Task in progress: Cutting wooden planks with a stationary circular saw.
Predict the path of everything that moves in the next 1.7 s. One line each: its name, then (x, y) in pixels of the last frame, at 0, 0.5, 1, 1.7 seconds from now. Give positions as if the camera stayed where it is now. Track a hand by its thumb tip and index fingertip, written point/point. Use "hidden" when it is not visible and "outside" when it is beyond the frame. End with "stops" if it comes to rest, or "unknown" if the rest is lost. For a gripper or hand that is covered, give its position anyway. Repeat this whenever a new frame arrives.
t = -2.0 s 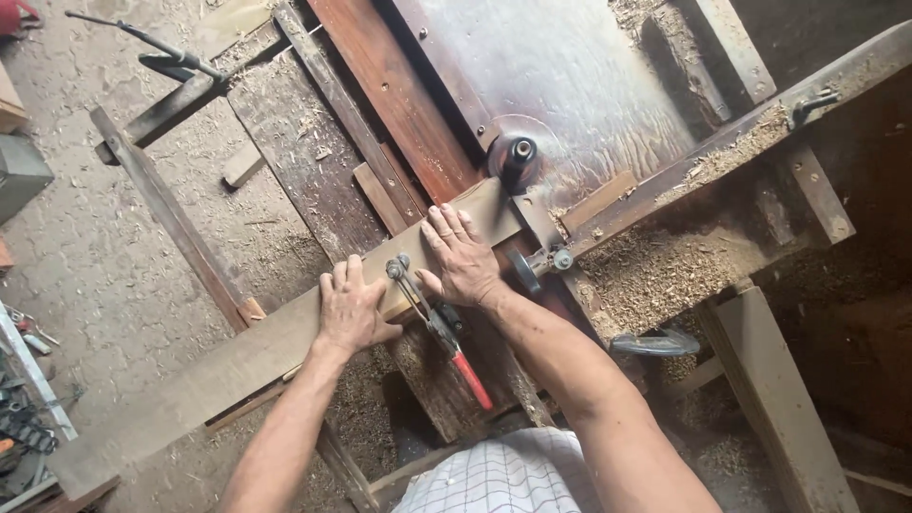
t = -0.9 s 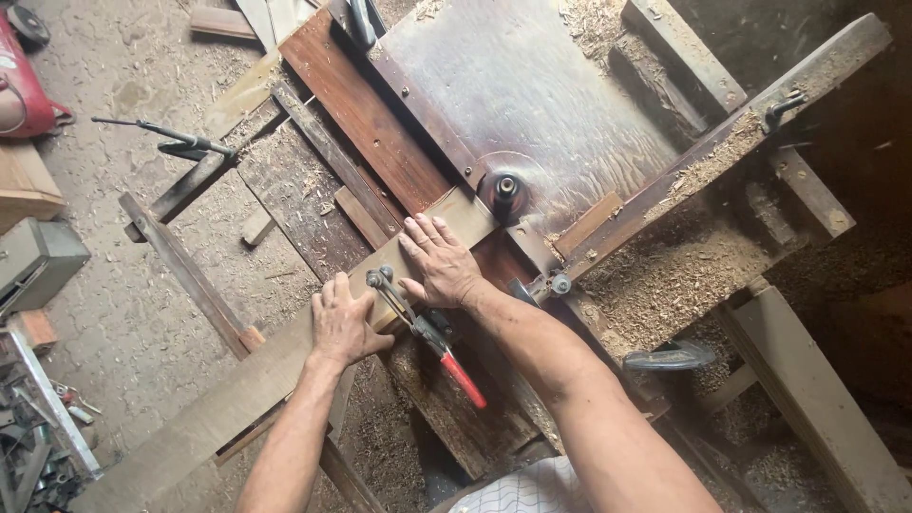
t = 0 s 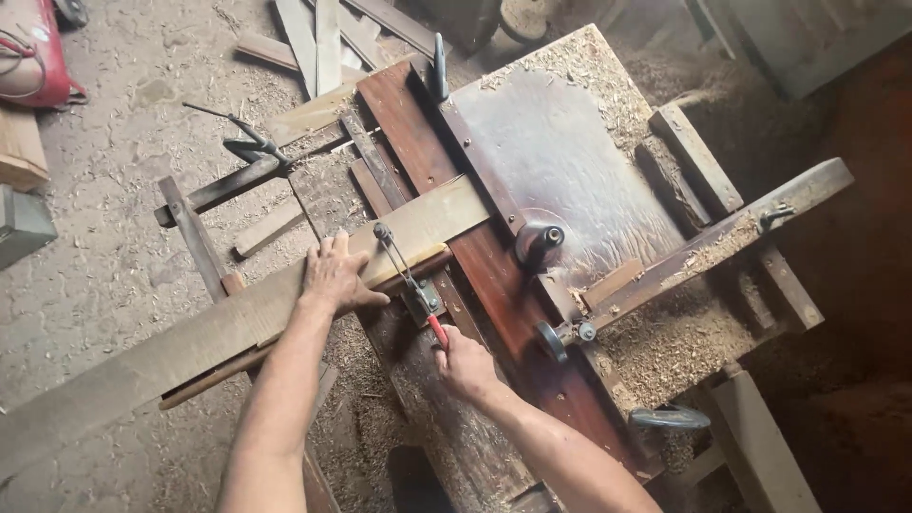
long pale wooden plank: (242, 322) (215, 316) (162, 384) outside
wooden sliding carriage jig: (306, 328) (259, 325) (257, 366) outside
red-handled toggle clamp: (418, 294) (407, 277) (415, 323) outside
left hand: (385, 305)/(366, 267) (381, 288)/(364, 250) (245, 315)/(227, 335) outside
right hand: (438, 350)/(442, 331) (439, 324)/(447, 322) (450, 384)/(453, 353) outside

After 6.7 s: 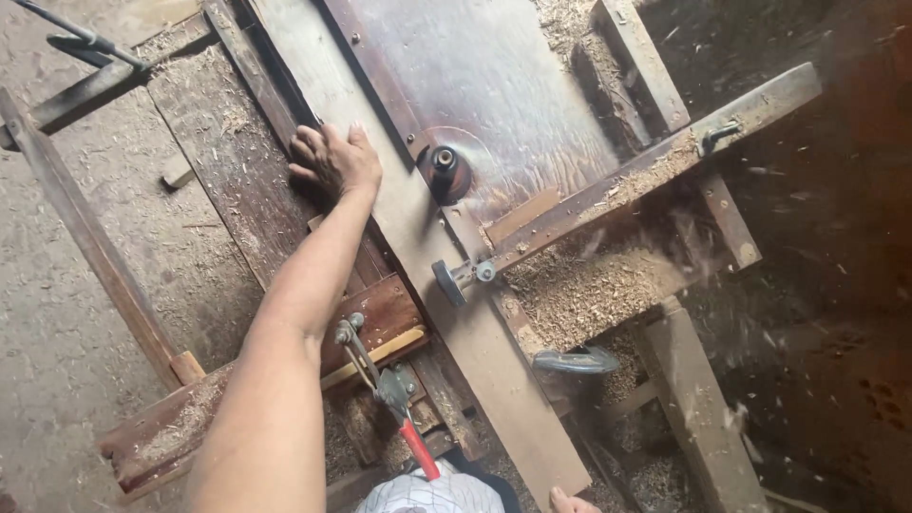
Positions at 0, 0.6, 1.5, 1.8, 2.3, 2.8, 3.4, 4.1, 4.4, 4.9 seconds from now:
long pale wooden plank: (403, 214) (368, 169) (355, 134) (339, 127) (339, 115) (323, 78) (338, 96) (328, 87) (323, 86) (265, 1)
left hand: (357, 125)/(327, 126) (287, 44)/(279, 50) (378, 165)/(342, 178) (355, 151)/(327, 168) (344, 131)/(322, 144) (399, 201)/(358, 214) (382, 164)/(356, 174) (343, 109)/(318, 120) (328, 92)/(309, 105) (302, 52)/(286, 50)
right hand: (555, 487)/(552, 500) (515, 423)/(511, 451) (493, 387)/(487, 411) (479, 372)/(475, 397) (464, 349)/(459, 372) (451, 304)/(445, 328) (529, 369)/(593, 360) (524, 365)/(585, 352) (524, 364)/(582, 351) (533, 363)/(593, 356)

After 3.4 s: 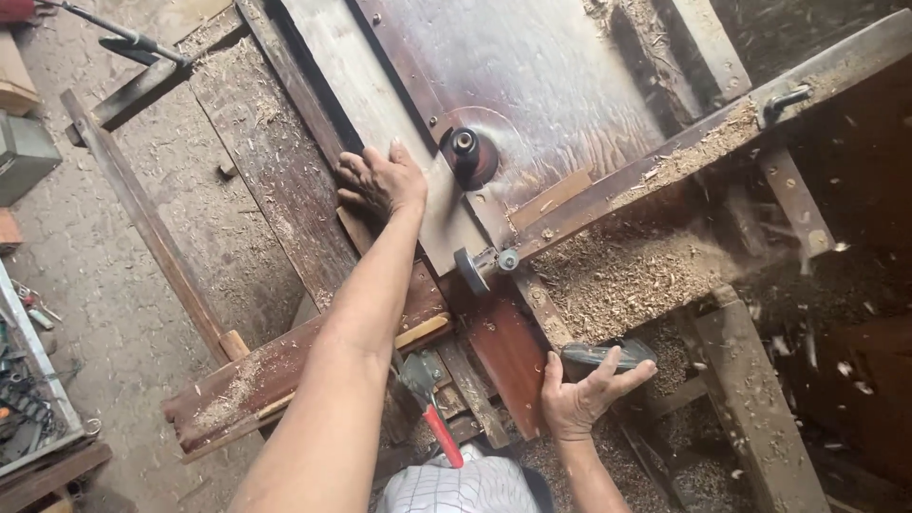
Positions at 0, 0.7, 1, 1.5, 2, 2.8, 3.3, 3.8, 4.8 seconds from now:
long pale wooden plank: (349, 71) (340, 62) (336, 61) outside outside hidden hidden hidden hidden
long pale wooden plank: (762, 413) (762, 413) (762, 413) (762, 413) (762, 413) (762, 413) outside outside outside
left hand: (396, 141)/(372, 153) (355, 85)/(332, 98) (340, 68)/(323, 83) (313, 26)/(298, 26) (346, 104)/(318, 113) (743, 494)/(735, 457) (754, 426)/(780, 426) outside outside
right hand: (552, 357)/(621, 349) (547, 352)/(613, 340) (547, 351)/(610, 339) (557, 350)/(622, 345) (549, 329)/(614, 324) (614, 502)/(636, 482) outside outside outside

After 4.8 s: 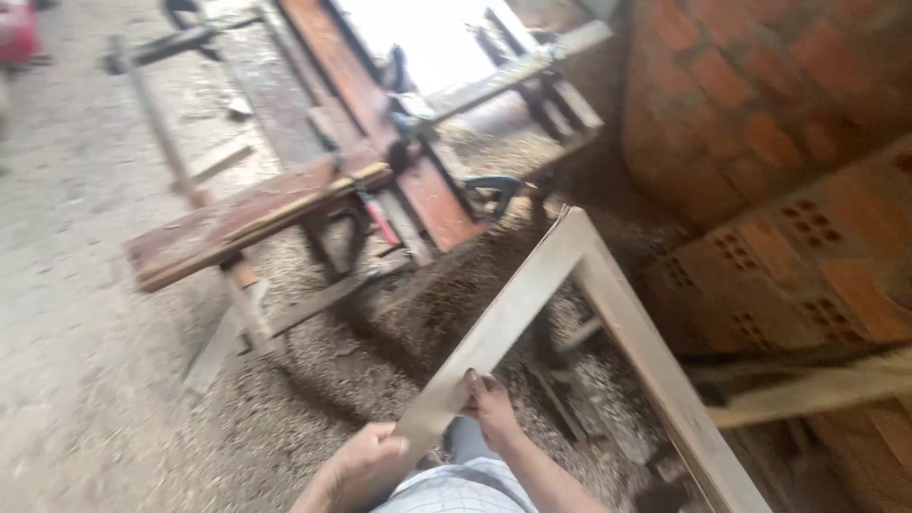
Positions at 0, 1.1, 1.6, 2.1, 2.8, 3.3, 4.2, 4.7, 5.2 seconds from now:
long pale wooden plank: (463, 370) (158, 296) (145, 229) (208, 229) (231, 206) (235, 171) (213, 113) (205, 98) (208, 107)
wooden sliding carriage jig: (256, 214) (247, 154) (260, 217) (303, 237) (294, 237) (295, 221) (253, 161) (245, 154) (248, 152)
red-handled toggle clamp: (368, 202) (355, 194) (362, 220) (369, 238) (374, 230) (364, 213) (327, 146) (323, 138) (323, 138)
left hand: (406, 446)/(418, 444) (130, 303)/(126, 333) (249, 214)/(224, 238) (300, 226)/(267, 244) (332, 253)/(318, 223) (330, 253)/(323, 222) (291, 177)/(282, 150) (284, 166)/(275, 140) (286, 159)/(276, 134)
right hand: (471, 373)/(462, 380) (348, 216)/(368, 213) (373, 247)/(385, 246) (358, 181)/(360, 162) (369, 266)/(398, 251) (373, 203)/(382, 190) (320, 118)/(328, 97) (317, 109)/(323, 93) (315, 103)/(322, 85)

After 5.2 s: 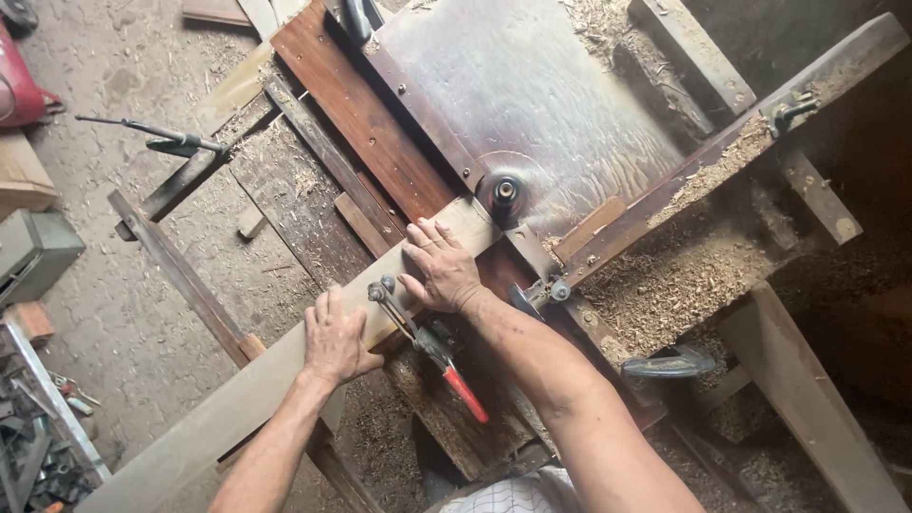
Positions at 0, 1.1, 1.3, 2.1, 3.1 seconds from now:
long pale wooden plank: (278, 378) (271, 367) (258, 364) (214, 358) outside
wooden sliding carriage jig: (335, 373) (325, 363) (312, 362) (260, 366) outside
red-handled toggle clamp: (429, 346) (423, 328) (414, 317) (384, 304) outside
left hand: (380, 360)/(359, 321) (382, 343)/(355, 302) (380, 335)/(348, 299) (317, 286)/(280, 273) outside
right hand: (404, 278)/(407, 243) (394, 263)/(399, 226) (387, 254)/(388, 221) (416, 353)/(416, 334) outside

